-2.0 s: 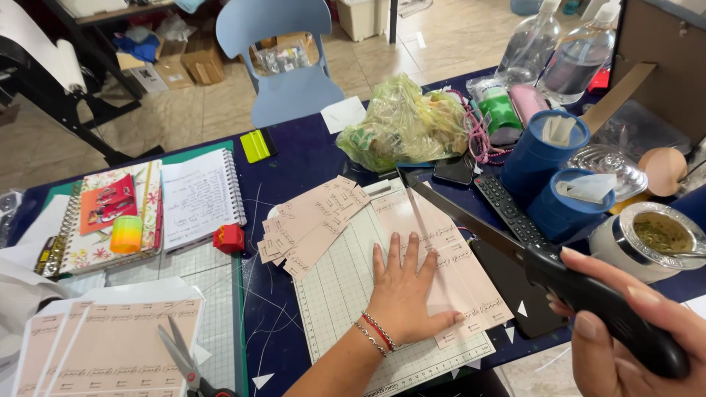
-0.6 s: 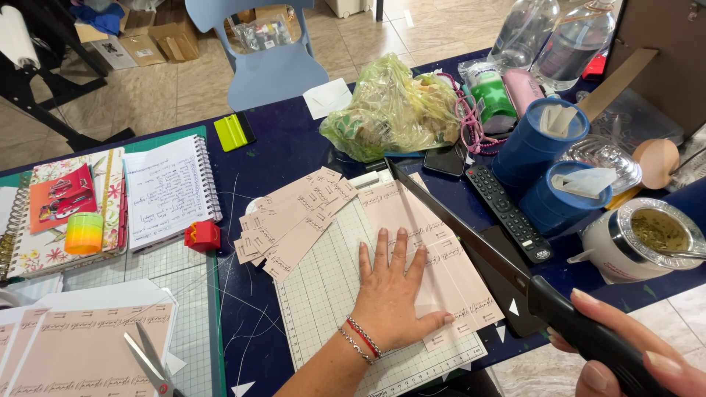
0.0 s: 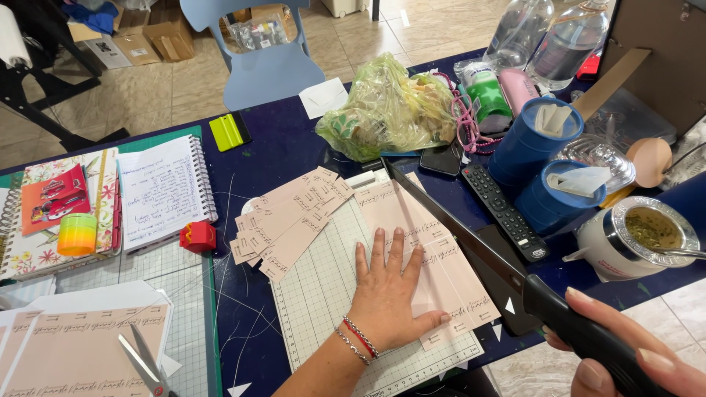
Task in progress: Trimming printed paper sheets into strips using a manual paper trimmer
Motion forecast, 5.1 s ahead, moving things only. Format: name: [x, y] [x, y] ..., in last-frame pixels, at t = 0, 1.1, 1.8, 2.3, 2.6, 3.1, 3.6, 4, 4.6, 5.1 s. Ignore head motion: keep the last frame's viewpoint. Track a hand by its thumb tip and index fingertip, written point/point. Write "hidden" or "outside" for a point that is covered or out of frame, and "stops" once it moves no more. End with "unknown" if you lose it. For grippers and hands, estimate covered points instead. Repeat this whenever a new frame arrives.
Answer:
paper trimmer blade arm with black handle: [523, 287] [525, 293] [520, 295] [520, 295] [519, 293] [517, 293] [516, 294] [512, 300] [484, 315] [464, 300]
left hand: [451, 315]/[421, 246] [450, 316]/[421, 247] [448, 315]/[419, 246] [447, 315]/[420, 247] [447, 315]/[420, 246] [447, 317]/[419, 248] [448, 321]/[409, 233] [446, 324]/[408, 233] [447, 326]/[407, 226] [446, 325]/[407, 224]
right hand: [640, 352]/[574, 296] [658, 372]/[577, 305] [656, 371]/[580, 308] [648, 376]/[581, 310] [642, 376]/[579, 309] [637, 375]/[576, 310] [628, 372]/[572, 309] [566, 381]/[621, 372] outside/[549, 395] outside/[507, 349]

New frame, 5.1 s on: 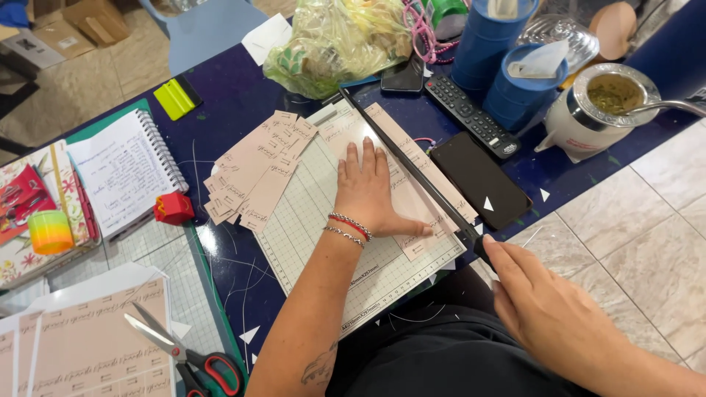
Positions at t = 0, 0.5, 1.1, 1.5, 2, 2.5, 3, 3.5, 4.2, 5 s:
left hand: [432, 235]/[379, 148] [433, 235]/[379, 149] [432, 233]/[380, 150] [434, 230]/[379, 150] [432, 232]/[379, 150] [433, 232]/[380, 151] [442, 218]/[381, 149] [447, 228]/[382, 150] stops
right hand: [497, 292]/[490, 240] [497, 289]/[486, 247] [504, 274]/[494, 239] [498, 276]/[491, 242] stops

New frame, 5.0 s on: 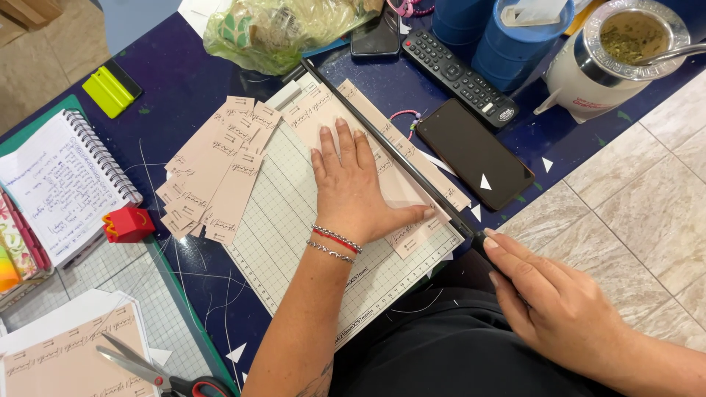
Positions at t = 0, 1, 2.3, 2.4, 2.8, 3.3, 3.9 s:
paper trimmer blade arm with black handle: [430, 192] [440, 203] [468, 135] [467, 135] [467, 130] [473, 137] [477, 135]
pink printed paper sheet: [368, 170] [371, 172] [368, 246] [368, 246] [368, 246] [420, 210] [424, 222]
left hand: [437, 213]/[355, 130] [432, 211]/[356, 129] [383, 100]/[417, 115] [338, 143]/[359, 149] [211, 338]/[206, 343] [384, 219]/[422, 206] [409, 238]/[409, 195]
right hand: [498, 276]/[491, 242] [501, 276]/[495, 247] [575, 161]/[643, 79] [576, 165]/[638, 84] [565, 163]/[632, 72] [575, 167]/[632, 98] [559, 171]/[618, 102]

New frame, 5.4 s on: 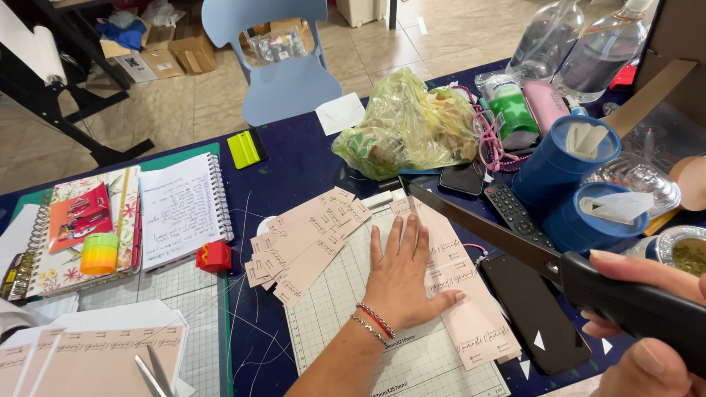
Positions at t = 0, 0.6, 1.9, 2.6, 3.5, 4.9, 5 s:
paper trimmer blade arm with black handle: [557, 268] [559, 291] [560, 300] [562, 305] [568, 308] [489, 342] [492, 341]
left hand: [464, 295]/[424, 229] [465, 293]/[424, 228] [464, 295]/[423, 225] [464, 298]/[423, 228] [466, 308]/[424, 226] [468, 322]/[423, 227] [468, 322]/[423, 227]
right hand: [656, 306]/[610, 268] [650, 358]/[631, 296] [642, 365]/[643, 328] [654, 371]/[680, 349] [640, 370]/[695, 351] outside outside

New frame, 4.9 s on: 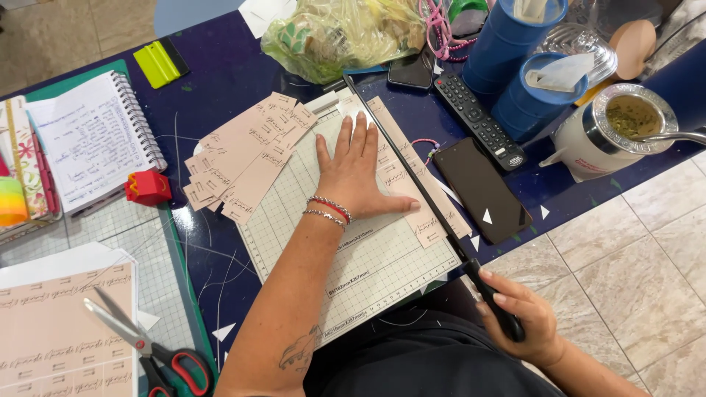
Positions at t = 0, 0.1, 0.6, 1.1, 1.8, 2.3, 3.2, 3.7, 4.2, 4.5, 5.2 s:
paper trimmer blade arm with black handle: [441, 223] [444, 221] [490, 212] [501, 173] [456, 221] [455, 224] [453, 223] stops
pink printed paper sheet: [395, 176] [396, 175] [394, 175] [402, 172] [389, 154] [390, 155] stops
left hand: [421, 207]/[371, 123] [421, 206]/[371, 123] [416, 213]/[384, 148] [437, 229]/[391, 177] [427, 218]/[387, 165] [423, 216]/[384, 164] [422, 215]/[384, 162] [421, 214]/[383, 162] [423, 216]/[390, 164] stops
right hand: [481, 307]/[500, 297] [486, 307]/[503, 294] [530, 266]/[578, 247] [549, 209]/[606, 182] [497, 287]/[516, 283] [491, 289]/[511, 288] stops

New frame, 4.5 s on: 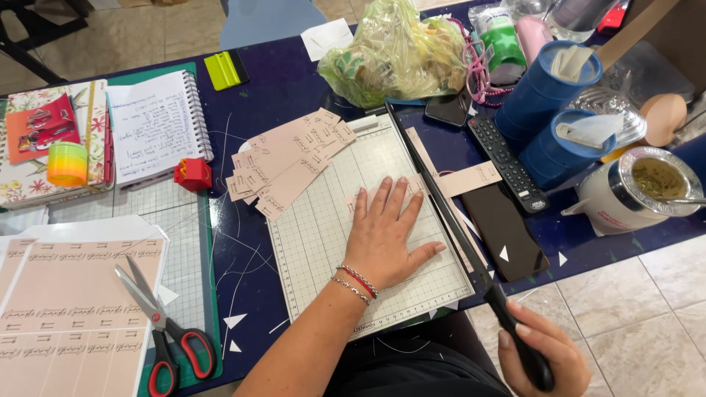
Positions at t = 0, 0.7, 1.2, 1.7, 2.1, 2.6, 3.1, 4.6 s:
paper trimmer blade arm with black handle: [470, 254] [473, 253] [472, 258] [472, 258] [472, 258] [472, 258] [474, 245] [495, 247]
pink printed paper sheet: [421, 190] [421, 189] [397, 197] [393, 200] [408, 263] [396, 293] [405, 252] [417, 209]
small pink printed paper label: hidden hidden [474, 182] [456, 187] [466, 149] [324, 162] stops
left hand: [443, 245]/[420, 193] [444, 245]/[421, 192] [439, 241]/[412, 186] [388, 236]/[375, 191] [428, 327]/[411, 271] [425, 334]/[407, 293] [423, 257]/[416, 215] [437, 233]/[413, 179]
right hand: [500, 332]/[521, 333] [505, 331]/[525, 331] [507, 321]/[525, 292] [470, 198]/[457, 180] [488, 168]/[479, 151] [395, 193]/[375, 161] [513, 343]/[496, 291] [540, 336]/[542, 282]

